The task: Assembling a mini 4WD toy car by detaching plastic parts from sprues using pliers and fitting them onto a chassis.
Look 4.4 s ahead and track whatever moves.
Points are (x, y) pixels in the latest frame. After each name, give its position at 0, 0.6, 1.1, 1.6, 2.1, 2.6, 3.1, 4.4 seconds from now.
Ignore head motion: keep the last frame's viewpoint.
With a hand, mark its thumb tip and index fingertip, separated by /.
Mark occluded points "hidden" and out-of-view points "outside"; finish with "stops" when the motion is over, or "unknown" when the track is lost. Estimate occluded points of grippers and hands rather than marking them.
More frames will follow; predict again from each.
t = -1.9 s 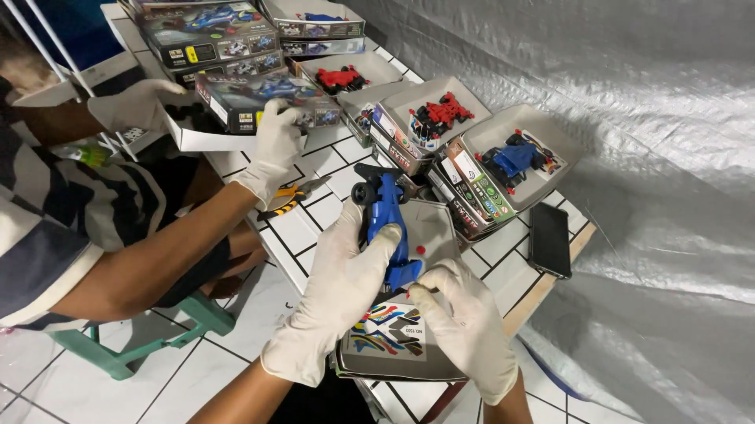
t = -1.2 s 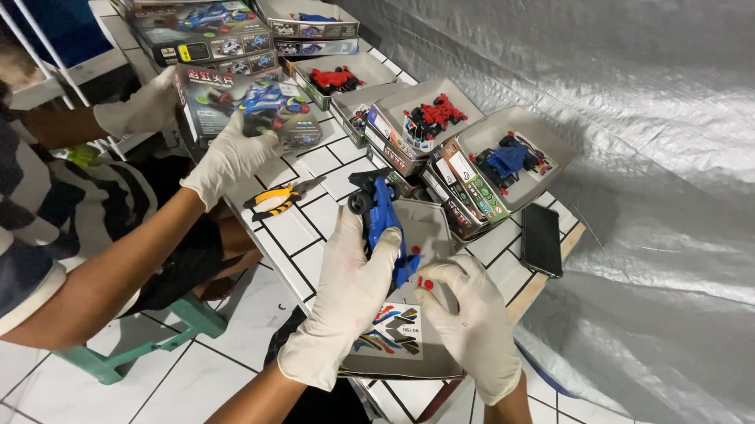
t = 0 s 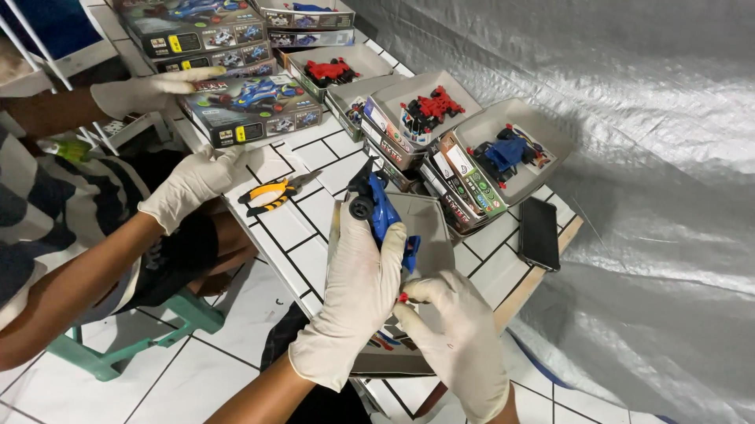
blue car body shell: (386, 218) (389, 226) (387, 237) (389, 244) (381, 240) (387, 250) (380, 246) (395, 226)
black car chassis: (365, 203) (357, 203) (352, 224) (360, 232) (354, 225) (358, 238) (350, 231) (383, 206)
left hand: (389, 226)/(374, 186) (388, 226)/(377, 196) (394, 247)/(388, 200) (397, 258)/(388, 188) (405, 257)/(375, 193) (409, 266)/(382, 198) (401, 259)/(370, 194) (410, 244)/(408, 241)
right hand: (400, 304)/(409, 297) (419, 281)/(422, 273) (444, 289)/(442, 293) (403, 305)/(437, 276) (404, 287)/(417, 256) (407, 291)/(425, 261) (407, 289)/(420, 257) (424, 283)/(392, 273)

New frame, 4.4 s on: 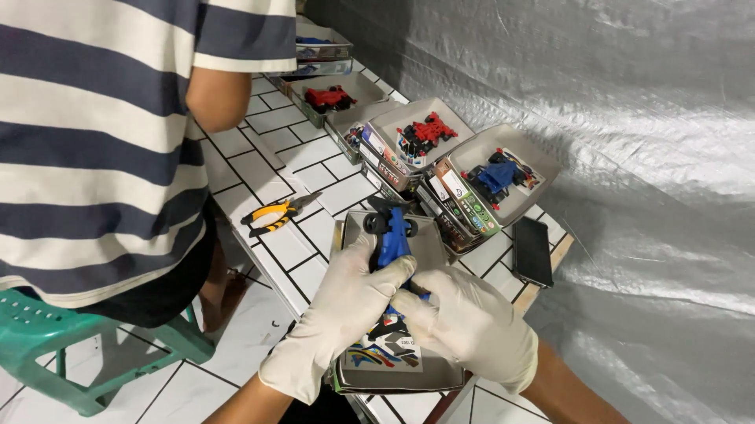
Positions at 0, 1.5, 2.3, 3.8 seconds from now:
black car chassis: (381, 225) (380, 225) (385, 226) (346, 240)
left hand: (408, 261)/(405, 258) (405, 252)/(399, 256) (409, 257)/(398, 259) (393, 262)/(373, 230)
right hand: (422, 298)/(391, 289) (421, 300)/(405, 279) (421, 300)/(407, 274) (431, 273)/(414, 247)

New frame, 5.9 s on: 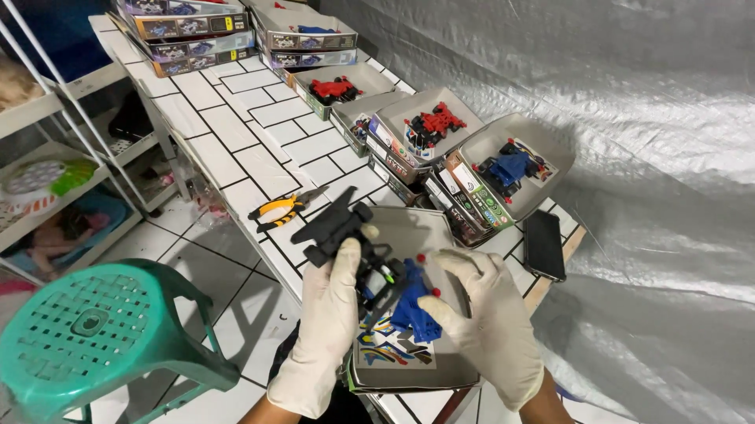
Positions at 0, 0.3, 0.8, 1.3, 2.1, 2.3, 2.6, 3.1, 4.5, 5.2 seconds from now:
blue car body shell: (414, 304) (441, 315) stops
black car chassis: (360, 253) (377, 252) (378, 255) (389, 258) (410, 254) (416, 256) (422, 259) (413, 248) (400, 251) (400, 251)
left hand: (352, 243)/(370, 231) (405, 276)/(406, 272) (398, 289)/(396, 278) (400, 301)/(399, 277) (415, 293)/(400, 275) (418, 299)/(394, 285) (415, 295)/(394, 269) (416, 292)/(411, 268) (431, 296)/(434, 277) (438, 287)/(425, 300)
right hand: (420, 304)/(430, 262) (419, 286)/(417, 270) (492, 248)/(483, 256) (436, 287)/(427, 291) (436, 288)/(427, 277) (433, 287)/(433, 285) (434, 287)/(433, 285) (432, 286)/(432, 275) (422, 316)/(425, 283) (443, 292)/(453, 281)

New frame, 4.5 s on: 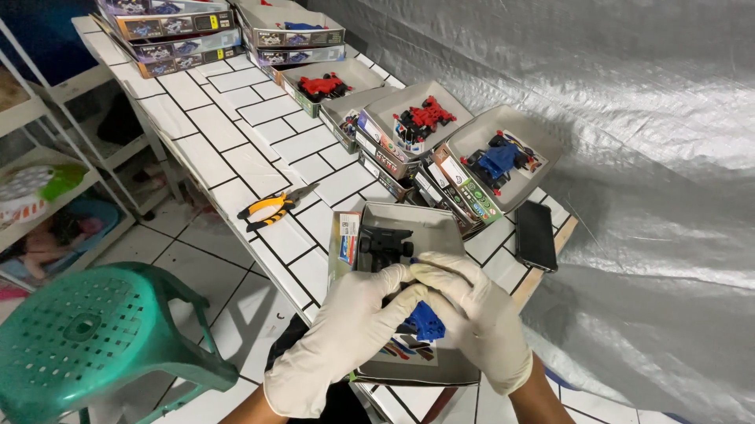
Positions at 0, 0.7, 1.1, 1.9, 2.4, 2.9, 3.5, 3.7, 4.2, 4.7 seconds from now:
black car chassis: (383, 251) (383, 251) (383, 251) (383, 251) (383, 251) (383, 251) (383, 251) (390, 265) (422, 257) (422, 245)
small black wheel: hidden hidden hidden (458, 268) (449, 270) (437, 274) (457, 278) (450, 270) hidden hidden
left hand: (419, 290)/(423, 270) (426, 280)/(412, 293) (433, 278)/(426, 287) (416, 264)/(424, 280) (413, 275)/(430, 261) (421, 288)/(422, 288) (393, 281)/(389, 272) (386, 294)/(356, 281) (394, 274)/(389, 268) (400, 268)/(402, 265)
right hand: (410, 310)/(413, 276) (431, 285)/(440, 273) (435, 283)/(447, 274) (475, 276)/(447, 258) (419, 292)/(424, 274) (440, 282)/(448, 270) (459, 277)/(458, 261) (437, 297)/(429, 282) (432, 287)/(445, 287) (420, 269)/(421, 252)

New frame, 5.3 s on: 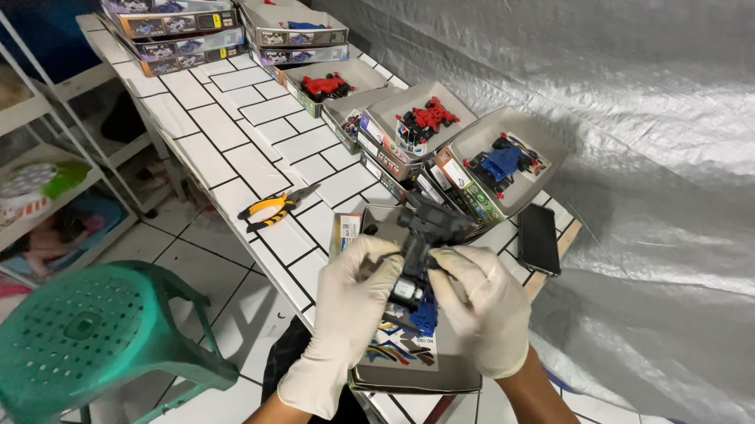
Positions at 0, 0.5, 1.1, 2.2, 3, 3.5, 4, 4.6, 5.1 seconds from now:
black car chassis: (419, 253) (407, 235) (419, 237) (434, 235) (447, 226) (446, 216) (456, 224) (444, 270) (413, 284)
small silver motor: (406, 290) (417, 258) (430, 272) hidden hidden hidden hidden hidden hidden
left hand: (396, 261)/(398, 259) (400, 263)/(400, 230) (411, 246)/(406, 234) (428, 245)/(425, 237) (423, 232)/(421, 254) (422, 218)/(422, 245) (437, 231)/(447, 223) (432, 257)/(413, 267) (458, 284)/(466, 268)
right hand: (436, 273)/(439, 253) (415, 290)/(436, 243) (420, 277)/(449, 274) (426, 271)/(426, 262) (425, 268)/(429, 258) (434, 257)/(430, 244) (435, 264)/(438, 258) (491, 285)/(488, 272) (473, 274)/(446, 221)

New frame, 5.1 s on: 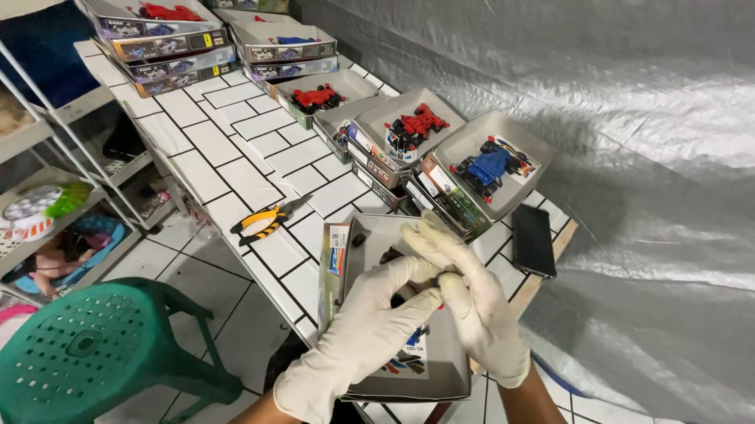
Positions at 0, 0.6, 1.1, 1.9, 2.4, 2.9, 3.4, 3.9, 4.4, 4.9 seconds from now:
yellow and black pliers: (268, 219) (268, 219) (267, 213) (393, 254) (432, 257) (457, 235) (540, 248) (484, 291) (462, 296) (454, 319)
small silver motor: hidden (439, 277) (453, 290) (401, 272) (434, 302) (441, 295) (405, 269) (390, 271) (397, 274) hidden
left hand: (442, 289)/(450, 272) (356, 264)/(369, 248) (269, 223)/(255, 226) (407, 288)/(411, 261) (435, 310)/(443, 293) (442, 297)/(454, 275) (412, 281)/(427, 267) (395, 277)/(410, 259) (407, 285)/(417, 260) (411, 276)/(424, 284)
right hand: (449, 279)/(425, 226) (442, 291)/(448, 272) (453, 300)/(451, 288) (420, 283)/(415, 279) (458, 265)/(448, 274) (445, 272)/(441, 224) (520, 263)/(515, 244) (467, 304)/(475, 308) (459, 318)/(472, 307) (442, 337)/(470, 334)

